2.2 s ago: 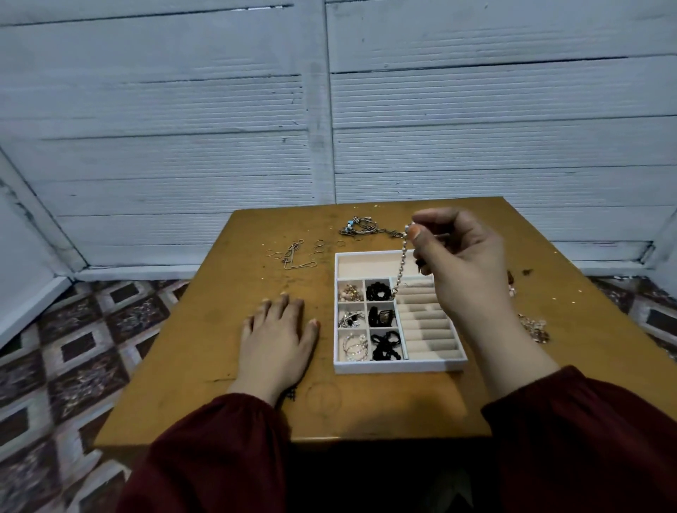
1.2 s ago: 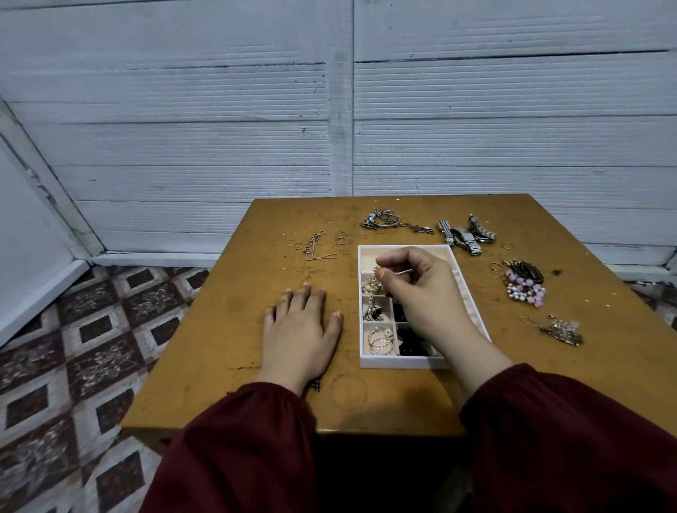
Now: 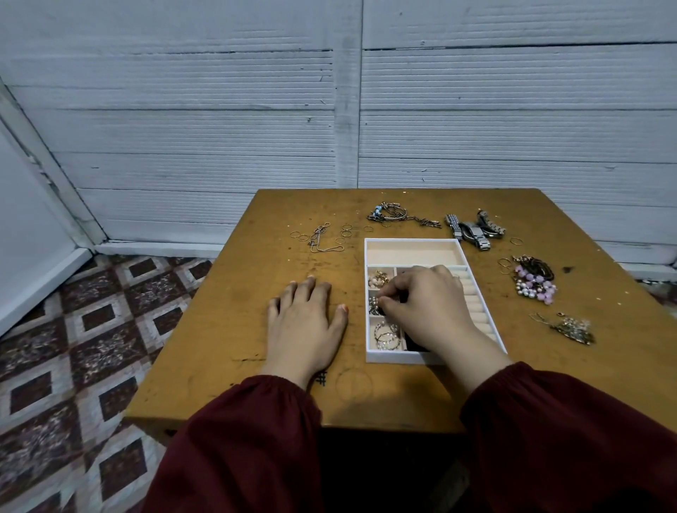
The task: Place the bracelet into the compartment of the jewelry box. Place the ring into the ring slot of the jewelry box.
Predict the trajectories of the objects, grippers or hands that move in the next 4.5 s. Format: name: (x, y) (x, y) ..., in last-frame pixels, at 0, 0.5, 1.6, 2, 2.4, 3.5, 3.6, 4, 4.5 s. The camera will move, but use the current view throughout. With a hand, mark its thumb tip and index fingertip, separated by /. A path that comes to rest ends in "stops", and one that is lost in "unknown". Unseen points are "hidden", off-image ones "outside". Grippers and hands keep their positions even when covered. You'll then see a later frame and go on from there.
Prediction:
left hand: (343, 300)/(327, 277) (343, 301)/(328, 277) (292, 243)/(291, 234) (288, 234)/(287, 228) (288, 231)/(291, 225) (302, 233)/(297, 229) stops
right hand: (381, 291)/(378, 290) (387, 279)/(380, 282) (329, 241)/(330, 238) (330, 240)/(334, 238) (331, 239)/(340, 234) (321, 234)/(326, 234) (322, 234)/(325, 234) (320, 239)/(325, 236) (325, 227)/(330, 231)

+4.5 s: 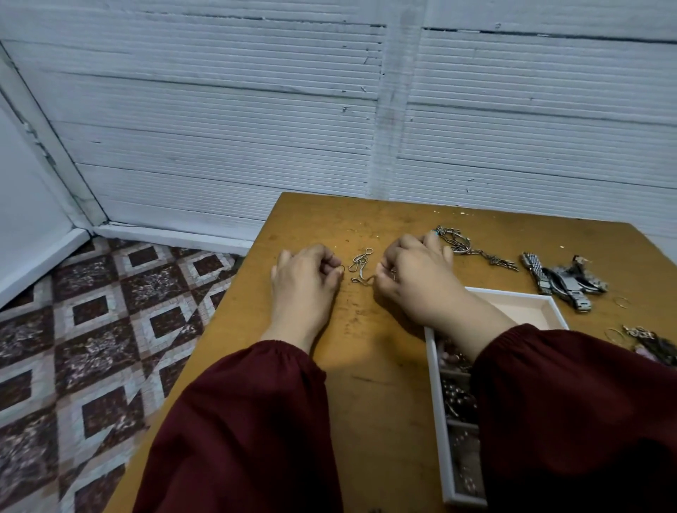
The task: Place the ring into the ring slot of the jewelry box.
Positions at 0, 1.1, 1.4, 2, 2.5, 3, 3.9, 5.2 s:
thin silver chain: (362, 267) (453, 313) (529, 351) (646, 388) (627, 420) (556, 438) (489, 475) (483, 473)
thin metal ring: (342, 267) (383, 328) (413, 336) (449, 348) (447, 352) (441, 355) (436, 370) (505, 375)
left hand: (340, 264)/(339, 263) (374, 321)/(375, 324) (400, 327)/(401, 334) (431, 333)/(434, 342) (431, 335)/(435, 344) (424, 339)/(430, 349) (420, 354)/(425, 365) (484, 357)/(491, 367)
right hand: (375, 263)/(380, 267) (480, 224)/(490, 246) (571, 230)/(571, 267) outside outside (587, 322)/(609, 367) (495, 422)/(495, 432) (590, 408)/(573, 384)

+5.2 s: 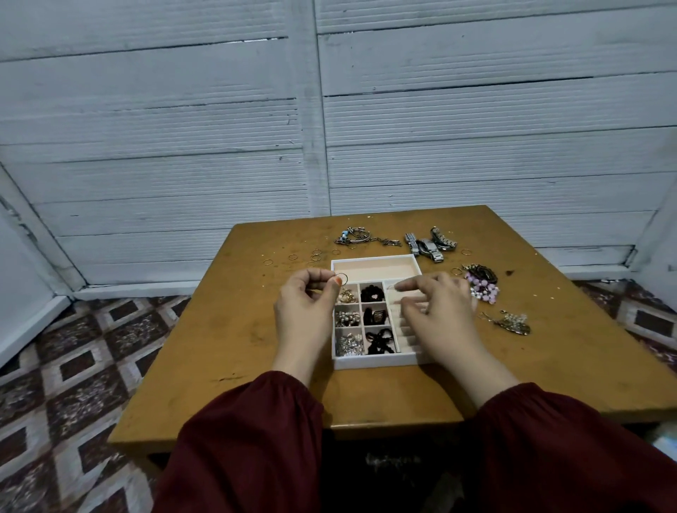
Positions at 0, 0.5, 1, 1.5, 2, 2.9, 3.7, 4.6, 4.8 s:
thin metal ring: (341, 278) (398, 272) (399, 289) (401, 292) (402, 292) (399, 290) hidden hidden hidden
left hand: (336, 276)/(335, 277) (391, 270)/(392, 272) (398, 282)/(399, 285) (398, 285)/(399, 284) (396, 283)/(401, 284) (389, 280)/(394, 278) (307, 272)/(312, 264) (264, 254)/(257, 251) (267, 255)/(260, 253)
right hand: (403, 296)/(394, 286) (454, 309)/(446, 282) (454, 316)/(437, 291) (445, 317)/(438, 291) (445, 318)/(437, 292) (446, 315)/(439, 294) (359, 266)/(350, 255) (287, 248)/(290, 246) (286, 251)/(292, 249)

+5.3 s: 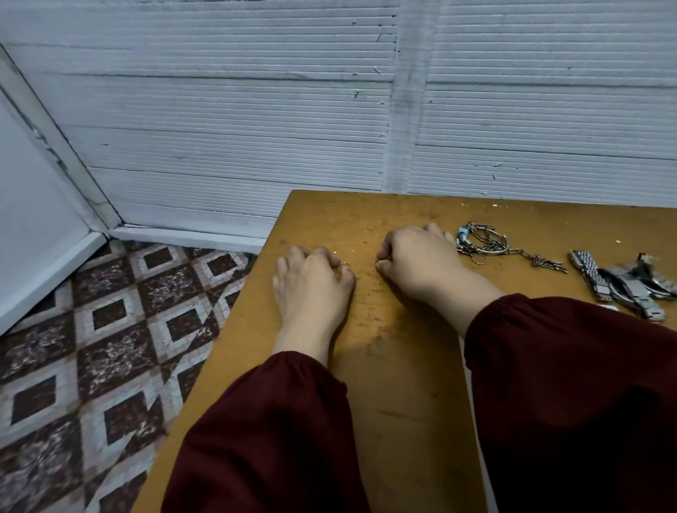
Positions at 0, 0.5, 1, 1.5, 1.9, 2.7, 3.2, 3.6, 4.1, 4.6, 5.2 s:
thin metal ring: (345, 265) (356, 270) (357, 272) (372, 270) (409, 276) (620, 394) (618, 404) (623, 404) (628, 408) (632, 415) (631, 421)
thin metal ring: (380, 257) (379, 260) (379, 261) (378, 264) (439, 259) (624, 373) (602, 380) (621, 392) (630, 401) (644, 409) (644, 409)
left hand: (346, 261)/(334, 256) (360, 259)/(340, 262) (358, 264)/(344, 265) (370, 268)/(371, 266) (404, 279)/(412, 271) (628, 407)/outside (642, 412)/(676, 411) (643, 410)/outside (643, 412)/outside (657, 418)/(673, 402) (644, 426)/(661, 423)
right hand: (377, 254)/(381, 251) (376, 252)/(380, 245) (377, 255)/(379, 247) (387, 263)/(377, 259) (468, 259)/(449, 255) outside (670, 403)/outside outside outside/(670, 409) outside outside/(652, 369)

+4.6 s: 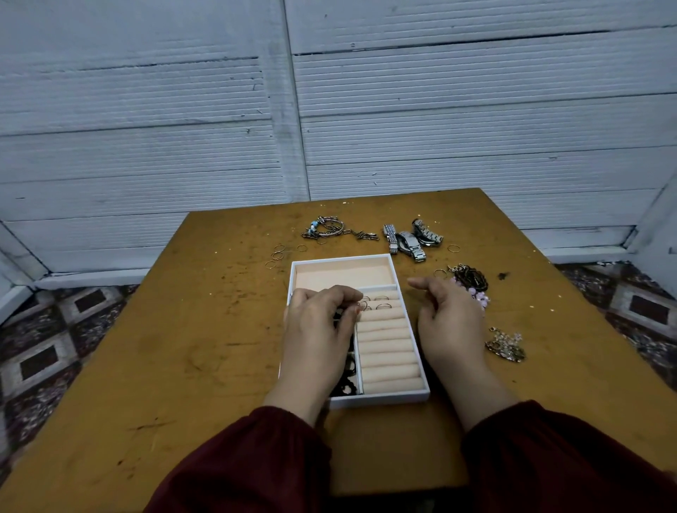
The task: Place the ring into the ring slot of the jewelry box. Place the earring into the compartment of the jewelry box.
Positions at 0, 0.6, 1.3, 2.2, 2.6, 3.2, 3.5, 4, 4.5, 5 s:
thin metal ring: (362, 306) (370, 312) hidden hidden (369, 319) stops
dangling crystal earring: (501, 342) (501, 342) (501, 342) (501, 342) (501, 342) (501, 342) (508, 341) (488, 326) (488, 332) (489, 332)
left hand: (360, 300)/(366, 289) (365, 309)/(374, 306) (362, 311)/(372, 306) (427, 303)/(438, 296) (492, 323)/(491, 314) (516, 343)/(502, 326) (513, 341)/(502, 332) (493, 297)/(500, 294) (494, 311)/(488, 302) (494, 312)/(488, 305)
right hand: (432, 303)/(410, 278) (431, 312)/(402, 285) (433, 312)/(402, 283) (521, 301)/(512, 279) (542, 337)/(528, 317) (546, 340)/(529, 321) (545, 340)/(530, 321) (540, 341)/(524, 322) (534, 349)/(525, 339) (521, 345)/(531, 341)

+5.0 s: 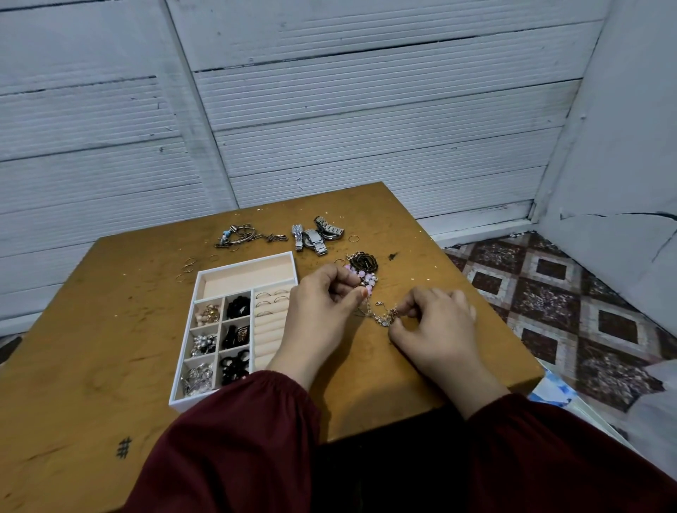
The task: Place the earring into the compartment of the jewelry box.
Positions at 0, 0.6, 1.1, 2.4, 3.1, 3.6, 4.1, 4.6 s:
dangling crystal earring: (365, 306) (365, 306) (361, 308) (319, 290) (204, 299) (172, 317) (175, 317) (180, 317)
dangling crystal earring: (394, 312) (399, 308) (402, 311) (361, 274) (245, 295) (210, 319) (219, 332) (228, 335)
left hand: (364, 287)/(359, 283) (365, 290)/(361, 284) (361, 292)/(359, 287) (314, 273)/(313, 265) (192, 282)/(187, 274) (154, 302)/(151, 293) (160, 303)/(154, 294) (164, 303)/(159, 295)
right hand: (393, 313)/(401, 307) (405, 310)/(403, 309) (410, 313)/(399, 302) (370, 248)/(376, 226) (250, 269)/(248, 248) (217, 295)/(212, 274) (224, 313)/(213, 293) (244, 320)/(217, 313)

